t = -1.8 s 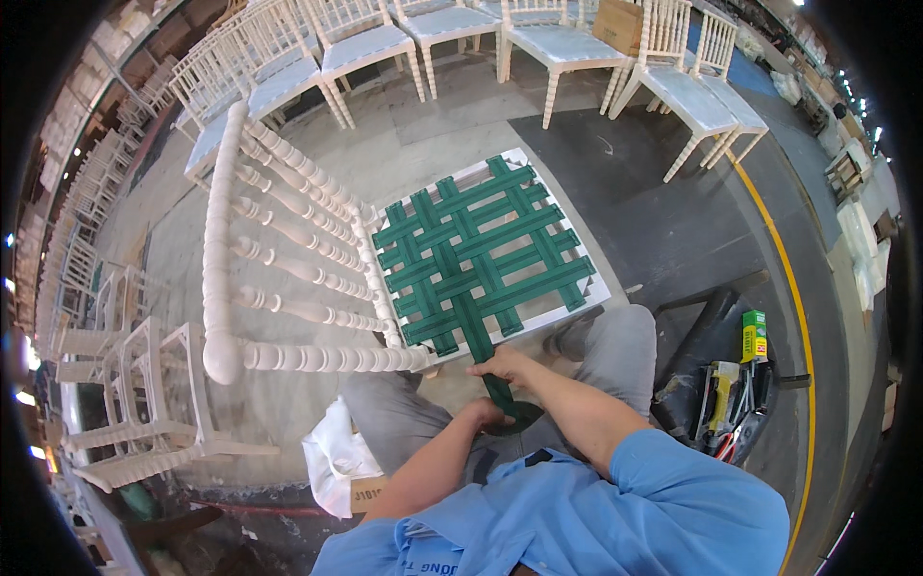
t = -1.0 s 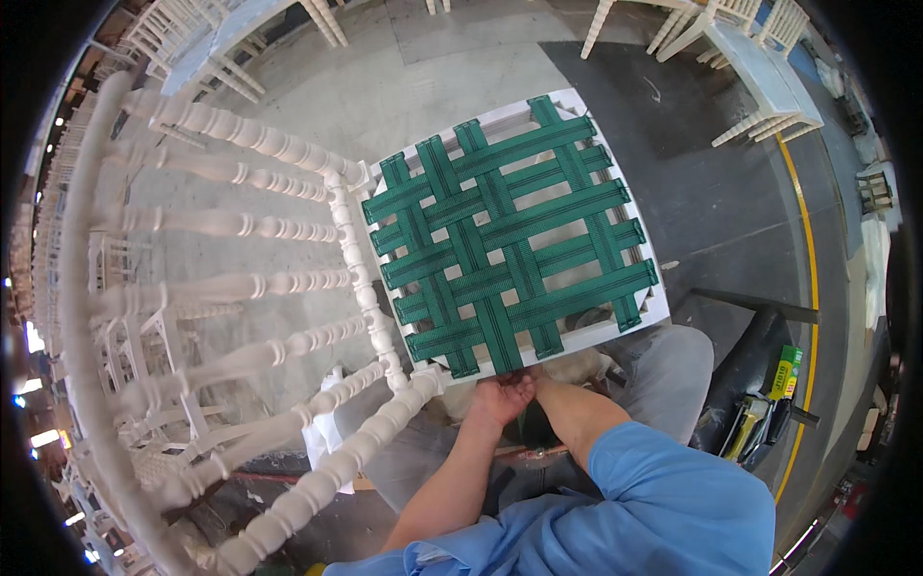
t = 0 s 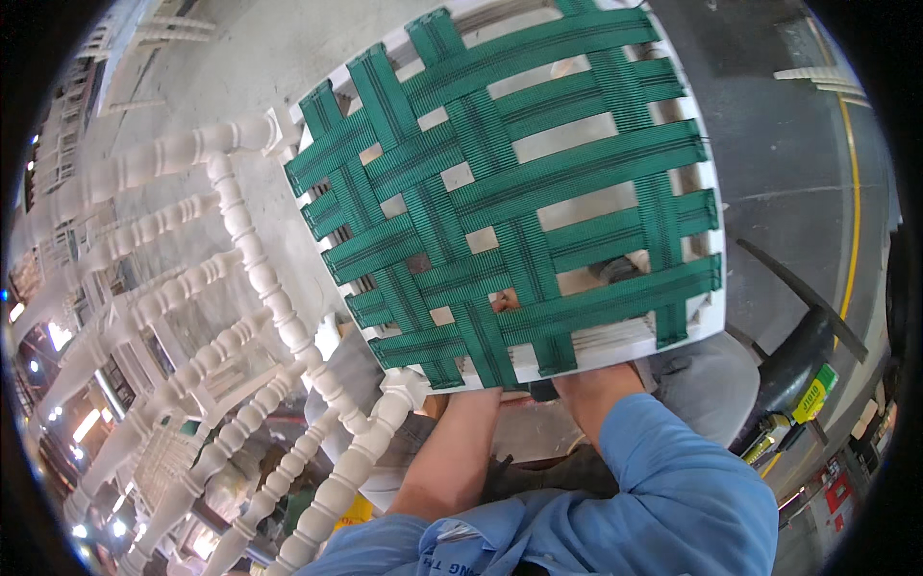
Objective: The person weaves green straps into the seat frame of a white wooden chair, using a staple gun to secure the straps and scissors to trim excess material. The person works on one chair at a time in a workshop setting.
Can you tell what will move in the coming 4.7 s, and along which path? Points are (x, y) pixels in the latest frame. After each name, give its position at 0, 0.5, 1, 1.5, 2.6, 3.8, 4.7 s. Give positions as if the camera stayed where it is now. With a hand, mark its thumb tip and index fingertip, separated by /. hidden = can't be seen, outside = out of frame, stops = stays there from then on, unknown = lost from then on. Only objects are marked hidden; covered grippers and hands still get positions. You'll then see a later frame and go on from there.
green webbing strap: (495, 369) (527, 298) (492, 313) (519, 310) (525, 305) (474, 389) (484, 360)
yellow pneumatic staple gun: (769, 436) (769, 436) (756, 438) (752, 519) (538, 438) (589, 495) (538, 431)
left hand: (468, 299)/(491, 289) (485, 262)/(510, 261) (481, 247)/(508, 242) (481, 260)/(508, 252) (479, 271)/(507, 264) (483, 363)/(499, 365) (475, 301)/(499, 312)
right hand: (491, 290)/(503, 275) (601, 427)/(601, 397) (750, 439)/(760, 428) (748, 502)/(771, 467) (493, 419)/(516, 401) (565, 473)/(572, 456) (499, 409)/(518, 392)

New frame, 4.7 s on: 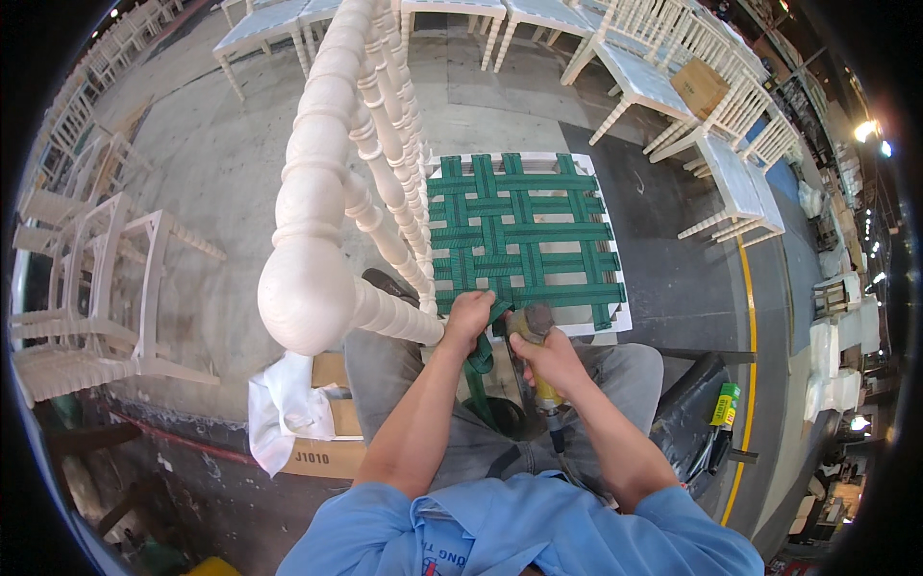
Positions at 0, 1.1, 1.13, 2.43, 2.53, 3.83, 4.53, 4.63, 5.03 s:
green webbing strap: (483, 343) (509, 342) (501, 342) (482, 345) (481, 346) (488, 367) (498, 386) (488, 384) (532, 373)
yellow pneumatic staple gun: (537, 354) (687, 458) (679, 454) (686, 442) stops
red-handled scissors: hidden hidden hidden (671, 415) (623, 380) (689, 505) (685, 493) (686, 491) (701, 494)
left hand: (492, 293)/(502, 306) (507, 345)/(499, 337) (507, 346)/(498, 338) (486, 308)/(492, 312) (486, 307)/(492, 312) (509, 355)/(506, 346) (489, 385)/(484, 376) (486, 383)/(481, 377) (534, 340)/(541, 335)
right hand: (512, 338)/(518, 342) (697, 431)/(683, 436) (694, 433)/(680, 437) (655, 424)/(675, 394) (612, 398)/(627, 362) (678, 502)/(685, 505) (680, 492)/(690, 492) (688, 488)/(699, 490) (697, 409)/(708, 400)

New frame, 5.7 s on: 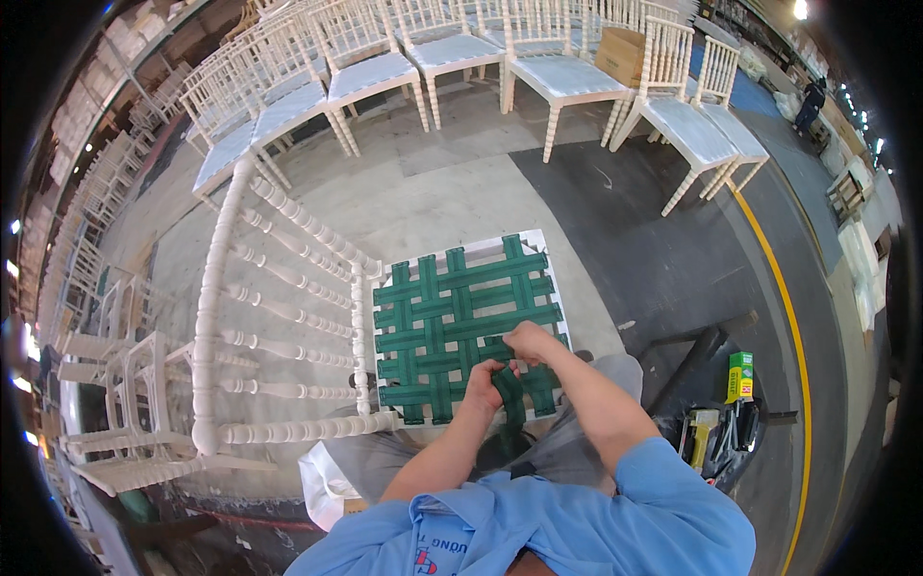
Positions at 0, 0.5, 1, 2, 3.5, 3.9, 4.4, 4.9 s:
green webbing strap: (506, 383) (505, 391) (500, 329) (497, 301) (494, 293) (491, 299) (490, 318) (497, 335)
left hand: (500, 360)/(509, 355) (499, 437)/(500, 424) (478, 292)/(489, 290) (475, 321)/(473, 310) (494, 292)/(486, 279) (476, 265)/(475, 251) (486, 264)/(480, 245) (483, 261)/(479, 244)
right hand: (504, 344)/(510, 351) (501, 321)/(503, 320) (501, 294)/(504, 290) (496, 249)/(499, 254) (491, 258)/(491, 255) (481, 243)/(483, 244) (543, 233)/(541, 235) (715, 457)/(717, 459)

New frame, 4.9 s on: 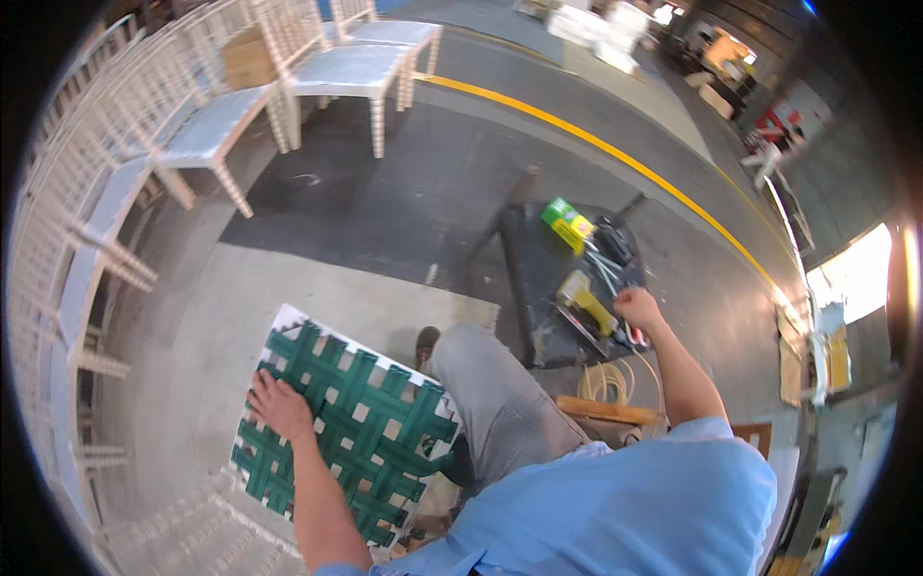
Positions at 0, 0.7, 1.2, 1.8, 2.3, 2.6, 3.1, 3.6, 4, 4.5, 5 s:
green webbing strap: (353, 420) (351, 419) (348, 415) (346, 411) (349, 414) (347, 413) (352, 417) (352, 417) (352, 417) (352, 417) (412, 463)
yellow pneumatic staple gun: (587, 304) (534, 297) (264, 369) (262, 377) (265, 386) (265, 382) (273, 374) (263, 371) (268, 371) (504, 315) (574, 317)
left hand: (279, 380)/(263, 369) (281, 378)/(262, 366) (282, 377)/(261, 364) (279, 380)/(265, 370) (277, 385)/(275, 380) (276, 386)/(274, 382) (273, 387)/(271, 383) (291, 387)/(274, 380) (295, 382)/(278, 374) (308, 417)/(301, 407) (402, 476)/(413, 475)
right hand: (616, 305)/(620, 302) (523, 302)/(516, 276) (248, 362)/(259, 357) (249, 369)/(262, 367) (251, 378)/(263, 374) (251, 372)/(264, 369) (256, 359)/(269, 353) (245, 363)/(258, 360) (254, 357)/(267, 353) (465, 282)/(473, 279) (543, 287)/(537, 282)

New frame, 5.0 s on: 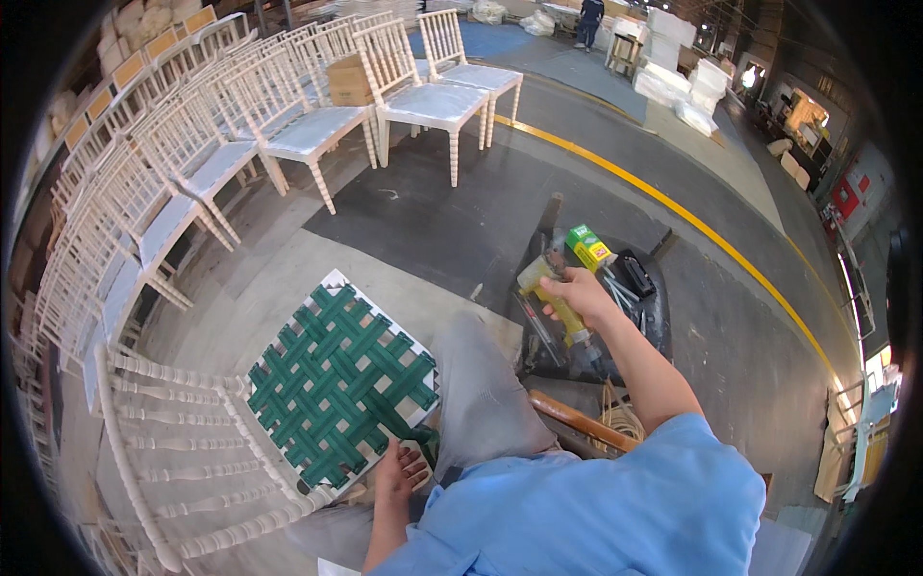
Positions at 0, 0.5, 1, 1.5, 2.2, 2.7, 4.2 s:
green webbing strap: (411, 436) (408, 427) (404, 421) (426, 419) (427, 420) (443, 423) (416, 426)
yellow pneumatic staple gun: (554, 300) (581, 327) (592, 333) stops
left hand: (393, 435)/(407, 446) (393, 420)/(406, 434) (388, 411)/(388, 411) (454, 439)/(455, 431) (472, 453)/(466, 447) (422, 427)/(435, 424) (386, 401)/(400, 393)
right hand: (540, 279)/(541, 280) (584, 305)/(595, 308) (491, 308)/(489, 297) (417, 416)/(427, 418) (415, 439)/(424, 435) (430, 436)/(434, 424) (446, 407)/(443, 408)

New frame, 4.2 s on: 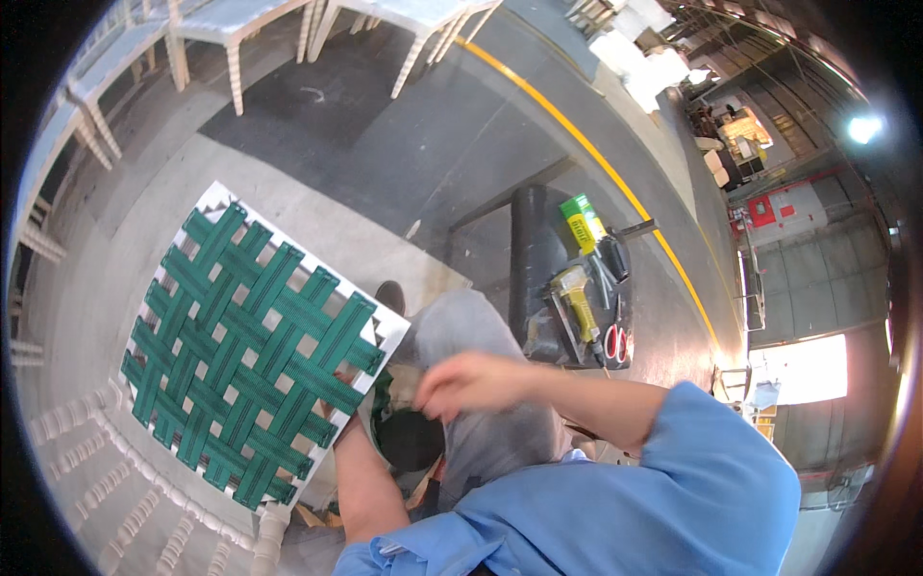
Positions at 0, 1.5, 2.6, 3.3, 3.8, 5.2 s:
green webbing strap: (343, 396) (374, 363) (377, 400) (340, 426) (336, 429) (358, 470)
yellow pneumatic staple gun: (577, 302) (404, 401) (444, 390) (407, 383) (397, 394) (547, 293)
left hand: (307, 369)/(324, 357) (320, 361)/(336, 345) (400, 418)/(398, 406) (312, 378)/(332, 377) (302, 379)/(325, 383) (335, 423)/(315, 416)
right hand: (433, 409)/(423, 407) (375, 413)/(388, 403) (413, 397)/(413, 390) (363, 403)/(365, 387) (354, 421)/(363, 403) (599, 336)/(609, 322)

